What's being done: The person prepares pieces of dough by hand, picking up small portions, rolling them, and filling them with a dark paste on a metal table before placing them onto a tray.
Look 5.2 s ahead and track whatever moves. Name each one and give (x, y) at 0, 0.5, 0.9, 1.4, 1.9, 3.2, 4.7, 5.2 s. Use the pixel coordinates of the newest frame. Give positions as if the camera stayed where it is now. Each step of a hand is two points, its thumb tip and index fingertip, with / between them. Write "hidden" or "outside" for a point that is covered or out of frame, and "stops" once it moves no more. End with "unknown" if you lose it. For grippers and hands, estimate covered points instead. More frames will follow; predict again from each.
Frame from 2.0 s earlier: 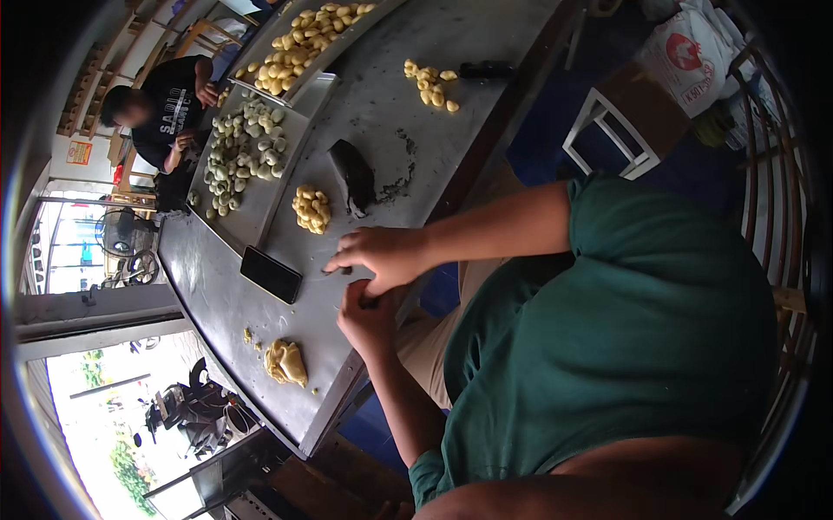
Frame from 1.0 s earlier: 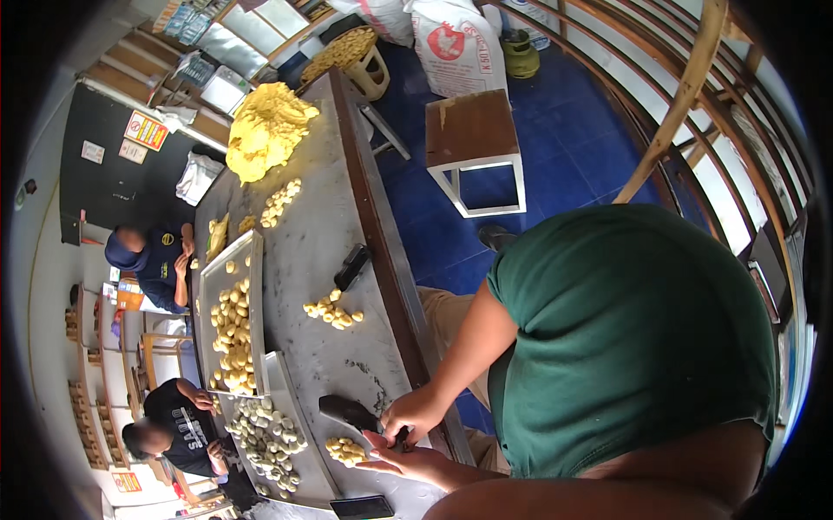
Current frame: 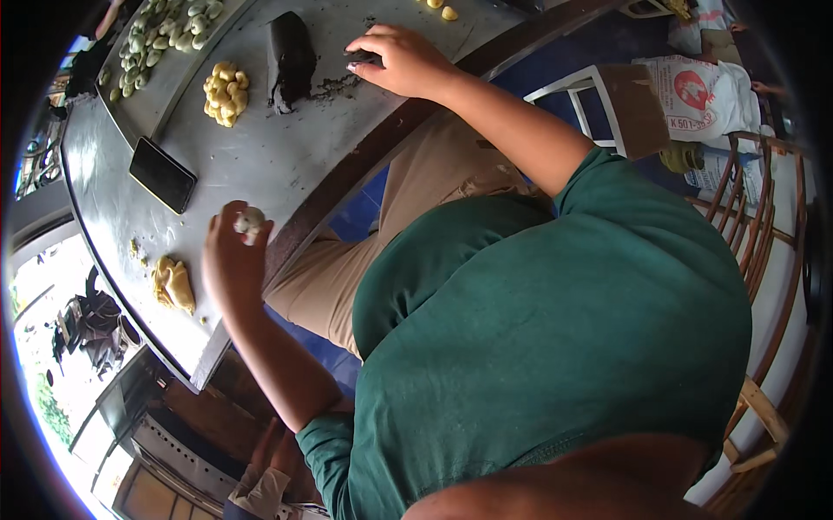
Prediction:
left hand: (267, 223)/(243, 206) (223, 100)/(201, 110) (252, 187)/(242, 182) (256, 177)/(242, 171) (251, 179)/(238, 170) (253, 179)/(238, 179) (254, 176)/(241, 167) (255, 172)/(240, 164)
right hand: (354, 68)/(352, 50) (346, 65)/(345, 47) (319, 75)/(306, 64) (291, 58)/(285, 52) (336, 61)/(330, 53) (338, 74)/(326, 64) (343, 106)/(330, 98) (306, 68)/(282, 56)

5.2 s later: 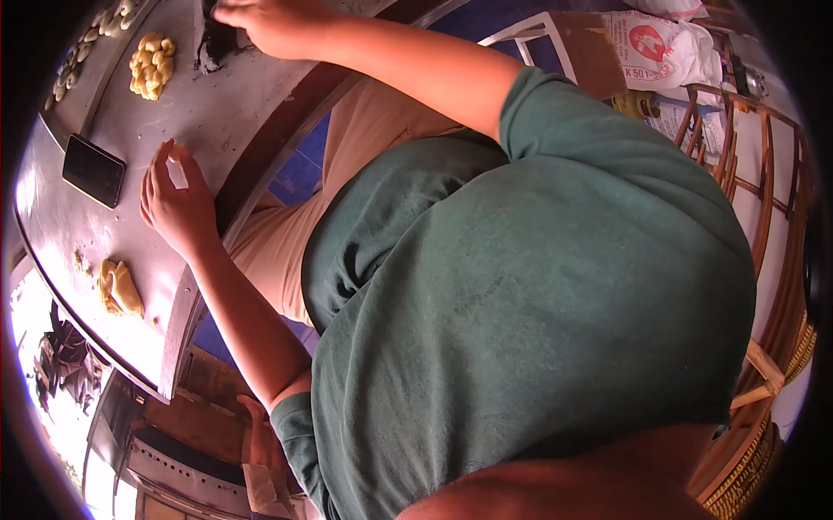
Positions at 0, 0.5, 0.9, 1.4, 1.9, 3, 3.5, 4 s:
small yellow dough piece: (174, 151) (174, 155) (167, 162) (178, 162) hidden (176, 182) (198, 200) (194, 164)
small lump of dark paste: hidden hidden hidden hidden hidden (229, 65) (199, 193) (197, 160)
left hand: (186, 145)/(170, 140) (181, 151)/(167, 148) (166, 161)/(158, 164) (178, 165)/(176, 165) (174, 89)/(164, 102) (156, 200)/(157, 192) (216, 185)/(208, 162) (227, 156)/(199, 136)
right hand: (236, 25)/(211, 17) (270, 58)/(251, 46) (161, 135)/(154, 137) (245, 29)/(224, 18) (260, 23)/outside (242, 80)/(227, 63) (230, 203)/(203, 208) (224, 162)/(199, 168)

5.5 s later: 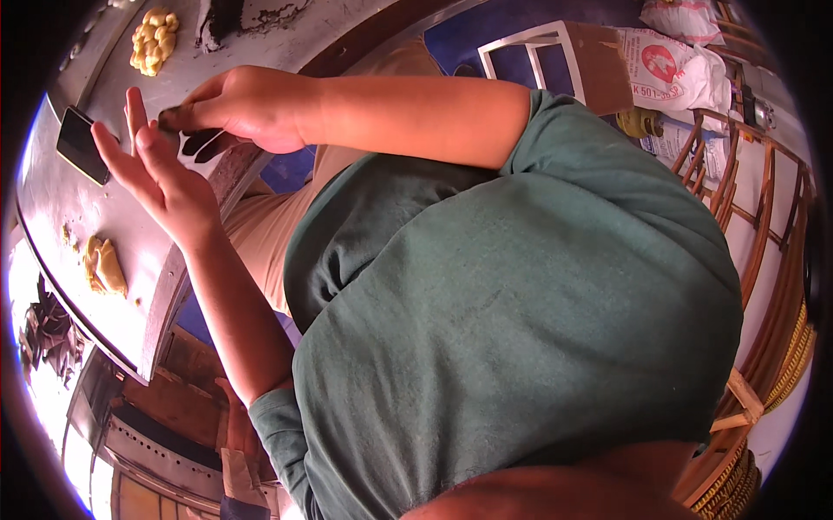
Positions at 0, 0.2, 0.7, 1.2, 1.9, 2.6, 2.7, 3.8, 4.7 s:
small yellow dough piece: (167, 130) (161, 129) (168, 157) (183, 153) (180, 153) (184, 147) (184, 147) hidden hidden
small lump of dark paste: (199, 140) (192, 99) (203, 96) hidden hidden outside outside hidden outside
left hand: (147, 133)/(115, 113) (131, 132)/(102, 117) (133, 140)/(98, 157) (161, 140)/(127, 122) (160, 140)/(141, 112) (163, 139)/(149, 109) (162, 140)/(148, 110) (168, 163)/(142, 140) (118, 116)/(95, 108)
right hand: (169, 122)/(170, 135) (175, 131)/(173, 116) (184, 110)/(175, 83) (254, 4)/outside outside outside outside outside outside

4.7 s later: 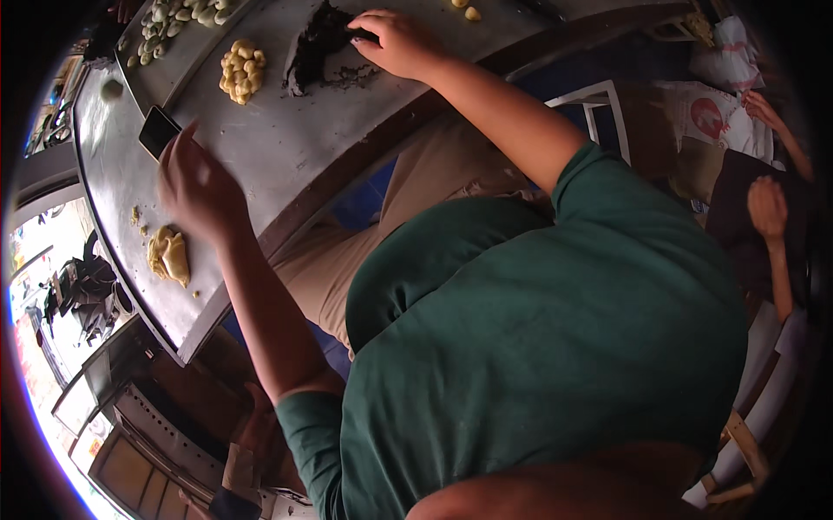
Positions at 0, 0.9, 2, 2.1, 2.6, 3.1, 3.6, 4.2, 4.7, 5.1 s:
small yellow dough piece: hidden (253, 166) (255, 167) (255, 166) (249, 169) (249, 170) (248, 172) (235, 177) (254, 184) (250, 184)
small lump of dark paste: (363, 35) hidden hidden hidden hidden hidden (372, 39) (370, 33) (376, 30) (379, 28)
left hand: (206, 140)/(184, 127) (260, 165)/(244, 151) (261, 164)/(248, 155) (262, 164)/(250, 155) (257, 171)/(248, 161) (266, 168)/(249, 158) (261, 163)/(251, 157) (252, 167)/(245, 162) (220, 125)/(218, 129) (246, 117)/(240, 125)
right hand: (351, 44)/(349, 28) (343, 21)/(329, 16) (348, 76)/(337, 66) (373, 46)/(366, 29) (374, 86)/(359, 73) (399, 67)/(381, 46) (367, 45)/(363, 14) (364, 42)/(351, 18) (368, 38)/(364, 11) (368, 37)/(364, 10)

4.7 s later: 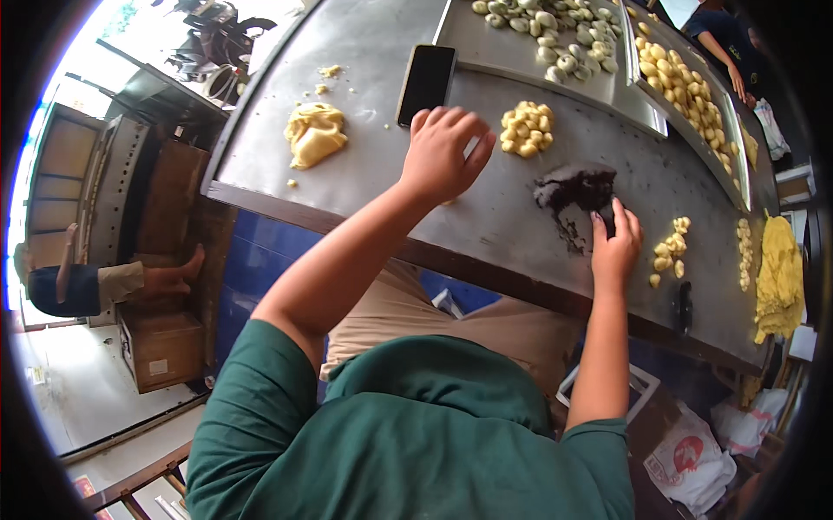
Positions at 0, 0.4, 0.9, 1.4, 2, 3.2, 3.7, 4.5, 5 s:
small yellow dough piece: (448, 201) (446, 197) (444, 192) (516, 231) (484, 236) (479, 238) (483, 234) (489, 221) (498, 223)
small lump of dark paste: (607, 220) (609, 222) (610, 217) (517, 239) (496, 238) (520, 209) (510, 220) (493, 240) (517, 237)
left hand: (488, 141)/(481, 139) (500, 160)/(489, 157) (431, 188)/(426, 179) (470, 197)/(511, 209) (491, 261)/(494, 226) (492, 249)/(486, 233) (498, 247)/(491, 218) (496, 194)/(498, 143) (503, 181)/(479, 140)
right hand: (597, 217)/(616, 200) (599, 218)/(617, 200) (602, 213)/(615, 197) (529, 250)/(539, 237) (497, 258)/(492, 239) (487, 238)/(521, 179) (496, 245)/(494, 227) (516, 212)/(491, 208) (491, 237)/(502, 215)

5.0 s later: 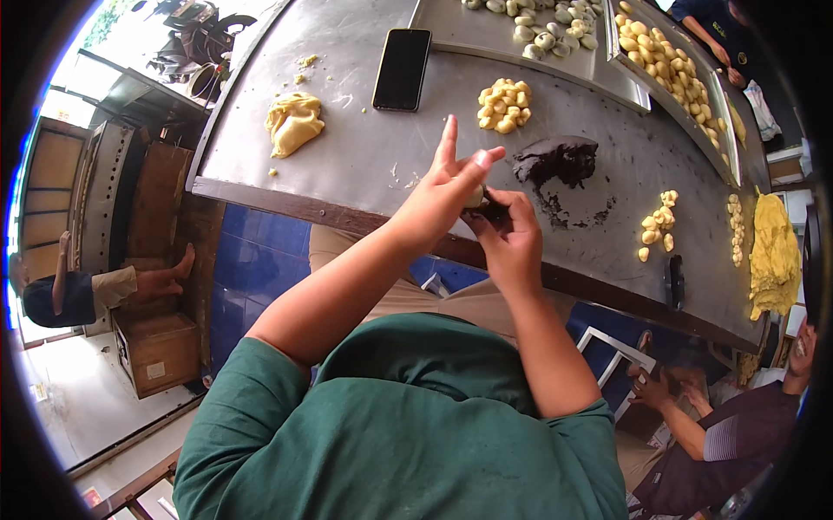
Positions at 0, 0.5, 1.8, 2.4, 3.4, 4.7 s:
small yellow dough piece: hidden (425, 199) (444, 173) (446, 178) (445, 177) hidden
small lump of dark paste: (496, 212) (603, 183) hidden (568, 191) hidden hidden
left hand: (478, 155)/(454, 118) (449, 147)/(454, 127) (449, 185)/(447, 160) (451, 179)/(445, 161) (432, 68)/(398, 44) (443, 182)/(446, 165)
right hand: (470, 214)/(479, 191) (591, 175)/(605, 166) (583, 177)/(583, 162) (574, 188)/(575, 177) (579, 184)/(586, 158) (575, 180)/(585, 161)

